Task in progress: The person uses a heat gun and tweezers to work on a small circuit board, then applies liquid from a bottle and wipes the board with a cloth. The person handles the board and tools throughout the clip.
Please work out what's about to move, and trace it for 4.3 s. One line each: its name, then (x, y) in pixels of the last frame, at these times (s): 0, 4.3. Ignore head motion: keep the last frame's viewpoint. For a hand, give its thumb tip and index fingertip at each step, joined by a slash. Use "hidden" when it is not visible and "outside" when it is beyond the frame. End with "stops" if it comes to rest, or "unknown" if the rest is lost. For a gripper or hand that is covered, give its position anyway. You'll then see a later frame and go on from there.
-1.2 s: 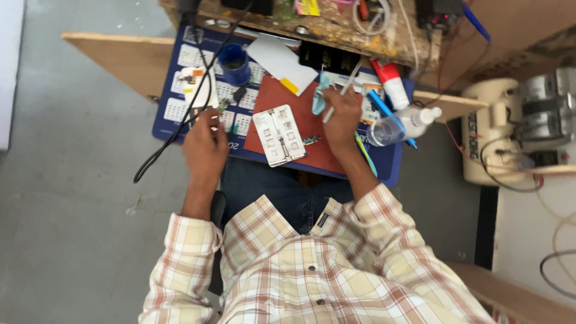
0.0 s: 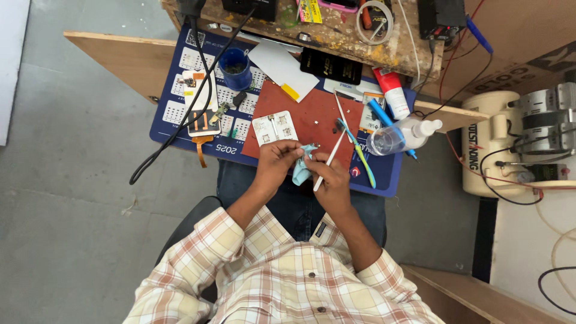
light blue cloth: (303, 166) (329, 104)
metal tweezers: (329, 159) (370, 209)
right hand: (311, 167)/(308, 160) (347, 203)/(353, 201)

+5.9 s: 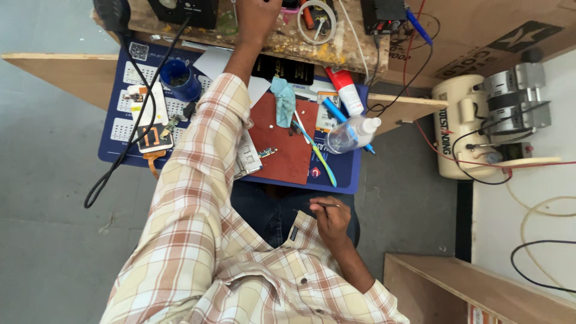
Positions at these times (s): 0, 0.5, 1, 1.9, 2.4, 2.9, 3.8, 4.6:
metal tweezers: (327, 205) (306, 184) (282, 88) (294, 111) stops
clear spray bottle: (352, 135) (352, 135) (352, 135) (352, 135) (352, 135) (300, 208) (291, 178) (296, 176)
white circuit board holder: (248, 154) (248, 154) (248, 154) (248, 154) (235, 151) (226, 152) stops
right hand: (310, 202)/(314, 203) (299, 183)/(302, 189) (281, 99)/(293, 102) (243, 231)/(244, 153) (339, 148)/(389, 141) (307, 202)/(311, 153) (283, 193)/(278, 155) (287, 187)/(286, 154)

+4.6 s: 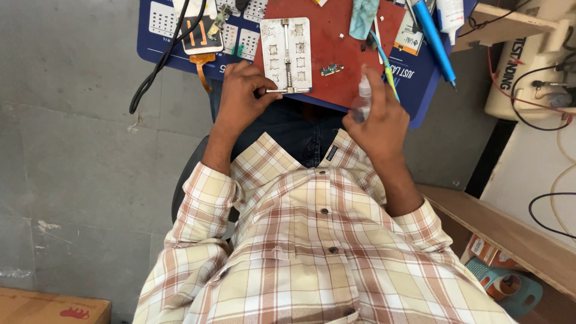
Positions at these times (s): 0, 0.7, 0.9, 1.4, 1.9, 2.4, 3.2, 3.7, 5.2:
small circuit board: (331, 69) (331, 69) (331, 69) (331, 69) (330, 63) (324, 57) (320, 54) (322, 51) (297, 32)
clear spray bottle: (363, 99) (370, 102) (368, 112) (376, 107) (374, 111) (357, 91) (353, 99) (369, 104) (449, 60)
white circuit board holder: (286, 55) (286, 56) (285, 56) (283, 51) (277, 42) stops
left hand: (279, 98)/(273, 90) (279, 96)/(272, 90) (279, 98)/(272, 90) (309, 91)/(305, 84) (319, 73)/(312, 74) (305, 57)/(299, 52) (315, 76)/(308, 59) (317, 64)/(311, 58) (297, 46)/(280, 31)
right hand: (353, 111)/(367, 68) (357, 112)/(376, 71) (353, 119)/(373, 79) (355, 118)/(385, 78) (354, 118)/(383, 81) (345, 102)/(358, 59) (336, 98)/(357, 60) (344, 103)/(381, 57) (346, 32)/(356, 20)

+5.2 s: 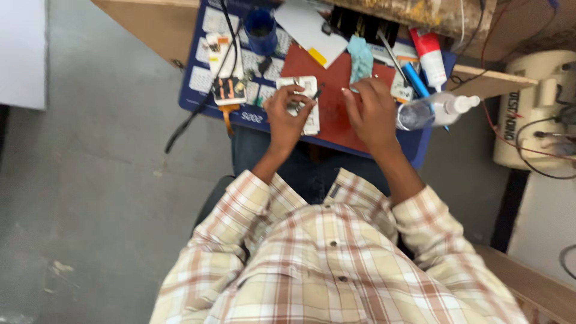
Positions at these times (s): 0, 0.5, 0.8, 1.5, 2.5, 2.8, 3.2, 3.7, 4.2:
light blue cloth: (360, 59) (359, 59) (348, 99) (374, 112) (377, 124) (377, 123) (362, 124) (360, 124) (367, 122)
small circuit board: (315, 95) (323, 94) (327, 107) hidden hidden hidden hidden hidden hidden
left hand: (315, 105)/(302, 94) (320, 104)/(305, 92) (330, 115)/(317, 102) (335, 130)/(339, 103) (349, 139)/(351, 118) (349, 140)/(349, 124) (337, 122)/(341, 118) (338, 118)/(321, 126) (333, 118)/(330, 125)
right hand: (352, 95)/(360, 87) (368, 68)/(371, 68) (362, 107)/(347, 105) (343, 110)/(344, 108) (350, 125)/(348, 120) (350, 119)/(347, 122) (342, 127)/(343, 112) (332, 135)/(341, 116) (343, 126)/(345, 111)

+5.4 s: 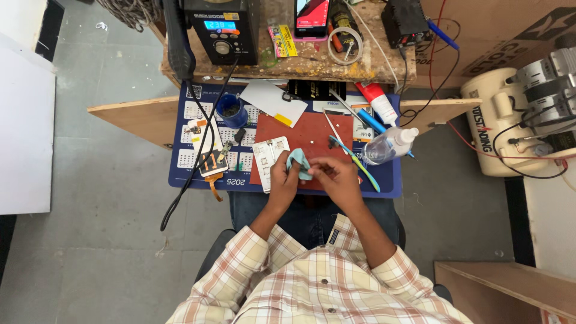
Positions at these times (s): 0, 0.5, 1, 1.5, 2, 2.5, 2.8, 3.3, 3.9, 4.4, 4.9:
light blue cloth: (300, 164) (298, 160) (287, 162) (293, 161) (306, 160) (312, 161) (304, 169) (306, 160) (311, 165) (309, 167) (316, 166)
small circuit board: hidden (315, 168) (331, 151) (305, 164) (309, 161) (313, 159) hidden hidden hidden hidden hidden
left hand: (299, 160)/(301, 163) (289, 154)/(299, 155) (284, 152)/(285, 160) (294, 154)/(291, 155) (297, 152)/(309, 154) (308, 169)/(306, 150) (305, 164)/(303, 157) (299, 158)/(300, 157) (308, 164)/(309, 159) (306, 162)/(305, 166) (310, 171)/(318, 157)
right hand: (311, 170)/(313, 160) (316, 167)/(316, 156) (338, 156)/(337, 150) (313, 168)/(314, 162) (314, 162)/(315, 156) (319, 161)/(320, 156) (309, 167)/(312, 157) (318, 157)/(315, 159) (313, 168)/(318, 166) (308, 172)/(311, 166) (320, 163)/(321, 162)

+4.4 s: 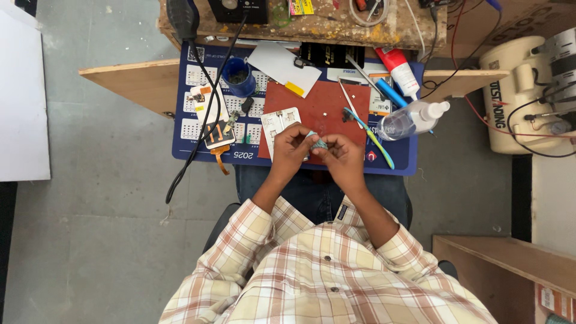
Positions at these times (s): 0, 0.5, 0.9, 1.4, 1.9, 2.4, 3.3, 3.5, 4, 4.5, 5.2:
light blue cloth: (318, 142) (326, 142) (324, 145) (314, 131) (258, 96) (311, 135) (305, 135) (309, 136) (300, 141) (308, 152) (305, 143)
left hand: (316, 137)/(314, 140) (319, 146)/(329, 131) (316, 146)/(323, 139) (312, 136)/(305, 141) (260, 102)/(248, 115) (314, 136)/(312, 121) (300, 129)/(308, 137) (304, 129)/(307, 139) (293, 123)/(298, 131) (299, 140)/(308, 139) (300, 141)/(301, 139)
right hand: (316, 147)/(320, 142) (330, 138)/(331, 137) (327, 141)/(332, 139) (405, 312)/(402, 304) outside outside (416, 307)/(390, 306) (387, 277)/(381, 277) (295, 154)/(298, 128) (324, 149)/(317, 141) (307, 146)/(310, 149)

